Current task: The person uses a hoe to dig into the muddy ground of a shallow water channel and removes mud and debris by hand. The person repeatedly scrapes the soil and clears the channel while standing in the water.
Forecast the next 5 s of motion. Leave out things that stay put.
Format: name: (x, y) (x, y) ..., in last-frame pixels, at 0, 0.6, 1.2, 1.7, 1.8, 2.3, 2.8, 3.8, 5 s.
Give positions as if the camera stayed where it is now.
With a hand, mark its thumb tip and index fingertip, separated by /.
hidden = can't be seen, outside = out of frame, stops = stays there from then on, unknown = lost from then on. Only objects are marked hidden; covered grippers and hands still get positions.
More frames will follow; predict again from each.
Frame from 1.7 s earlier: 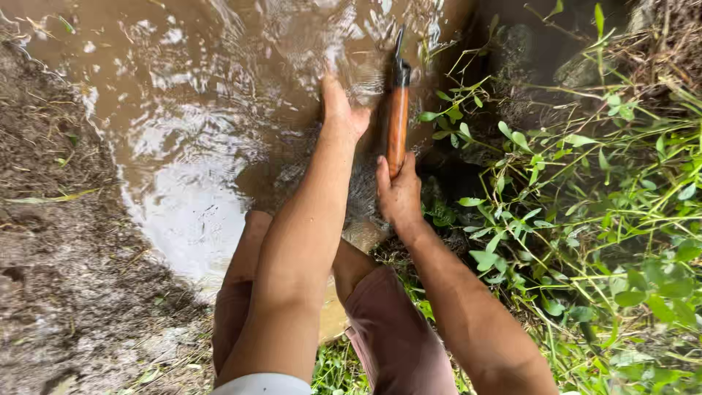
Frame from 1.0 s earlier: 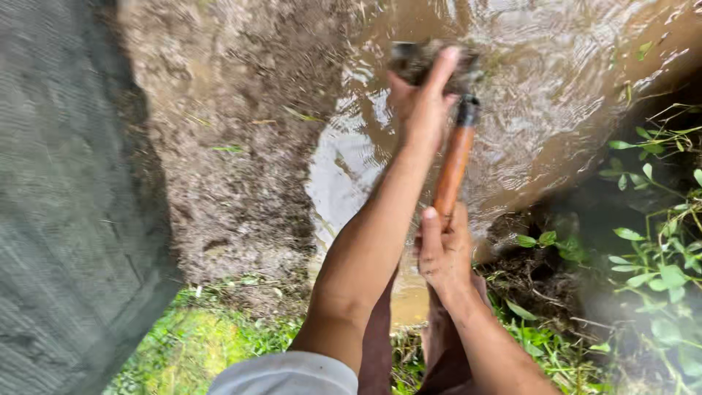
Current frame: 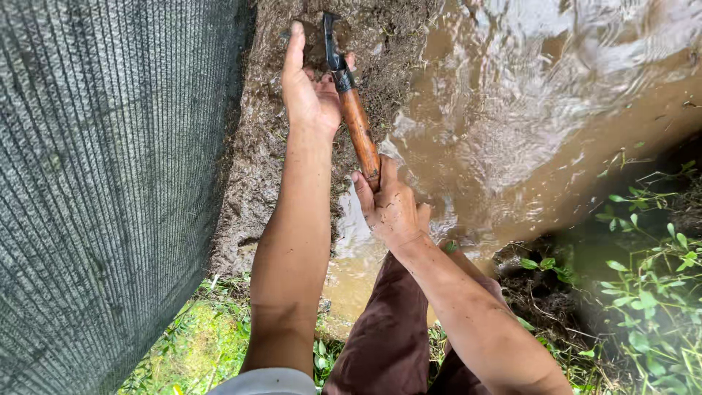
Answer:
small hoe with wooden handle: (351, 104) (487, 56) (497, 92) (482, 105) (479, 104) (468, 158) (381, 141) (503, 145) (537, 161)
clump of wet mud: hidden hidden hidden hidden hidden (426, 119) (318, 94) hidden hidden
left hand: (295, 29)/(317, 36) (310, 40)/(256, 18) (411, 99)/(379, 116) (396, 88)/(395, 98) (396, 90)/(404, 100) (391, 111)/(411, 108) (262, 99)/(281, 73) unknown
right hand: (357, 178)/(376, 166) (472, 116)/(478, 115) (476, 117)/(489, 115) (462, 149)/(475, 149) (461, 151)/(473, 152) (456, 206)/(469, 207) (387, 204)/(404, 180) (480, 208)/(490, 203) (480, 220)/(493, 224)

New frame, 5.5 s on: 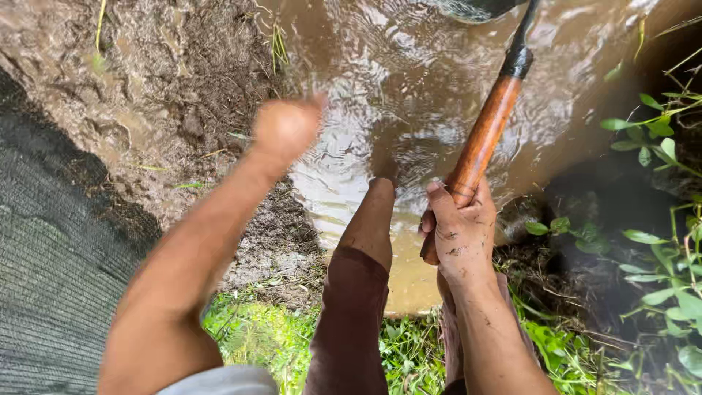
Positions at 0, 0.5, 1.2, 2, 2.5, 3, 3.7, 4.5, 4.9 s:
small hoe with wooden handle: (502, 97) (526, 107) (551, 115) (543, 93) (539, 82) (492, 159) (494, 236) (171, 133) (178, 177)
tuft of muddy grass: (279, 49) (315, 46) (353, 43) hidden hidden hidden (463, 191) (172, 150) (84, 121)
left hand: (316, 104)/(318, 99) (291, 19)/(289, 16) (374, 67)/(369, 66) (409, 100)/(407, 106) (425, 106)/(422, 109) (434, 134)/(430, 136) (434, 143)/(433, 137) (83, 118)/(134, 128) (79, 117)/(109, 118)
right hand: (432, 184)/(450, 184) (447, 189)/(465, 191) (476, 181)/(490, 182) unknown

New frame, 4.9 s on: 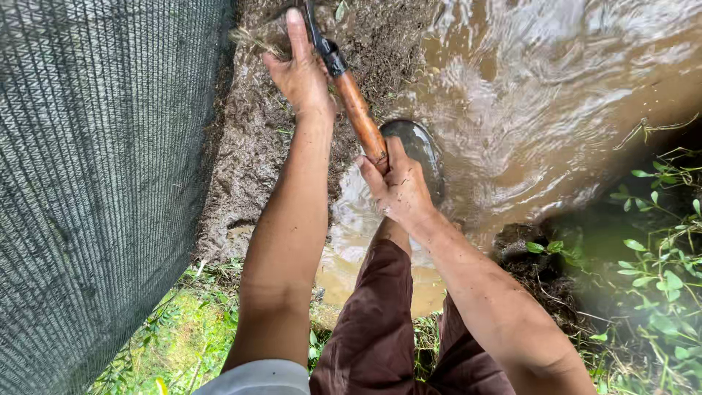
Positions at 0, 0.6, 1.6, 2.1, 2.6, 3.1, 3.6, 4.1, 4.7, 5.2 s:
small hoe with wooden handle: (348, 88) (365, 77) (365, 70) (552, 152) (570, 242) (589, 285) (582, 290) (554, 260) (564, 220) (546, 211)
black slide sandal: (417, 159) (417, 159) (417, 159) (417, 159) (468, 177) (519, 191) (597, 250) stops
tuft of muddy grass: (263, 42) (271, 12) (307, 18) (382, 140) (422, 171) (470, 168) hidden hidden hidden hidden
left hand: (295, 28)/(264, 51) (314, 5)/(287, 3) (329, 42)/(323, 14) (392, 158)/(385, 155) (445, 182)/(426, 174) (464, 184)/(464, 174) (417, 154)/(406, 162) (542, 180)/(550, 168) (307, 136)/(306, 133) (247, 232)/(235, 228)
right hand: (363, 159)/(378, 159) (367, 149)/(386, 152) (354, 147)/(362, 152) (492, 201)/(504, 193) (505, 266)/(515, 263) (536, 314)/(543, 317) (533, 329)/(542, 332) (519, 300)/(526, 302) (525, 259)/(533, 261) (518, 259)/(528, 259)

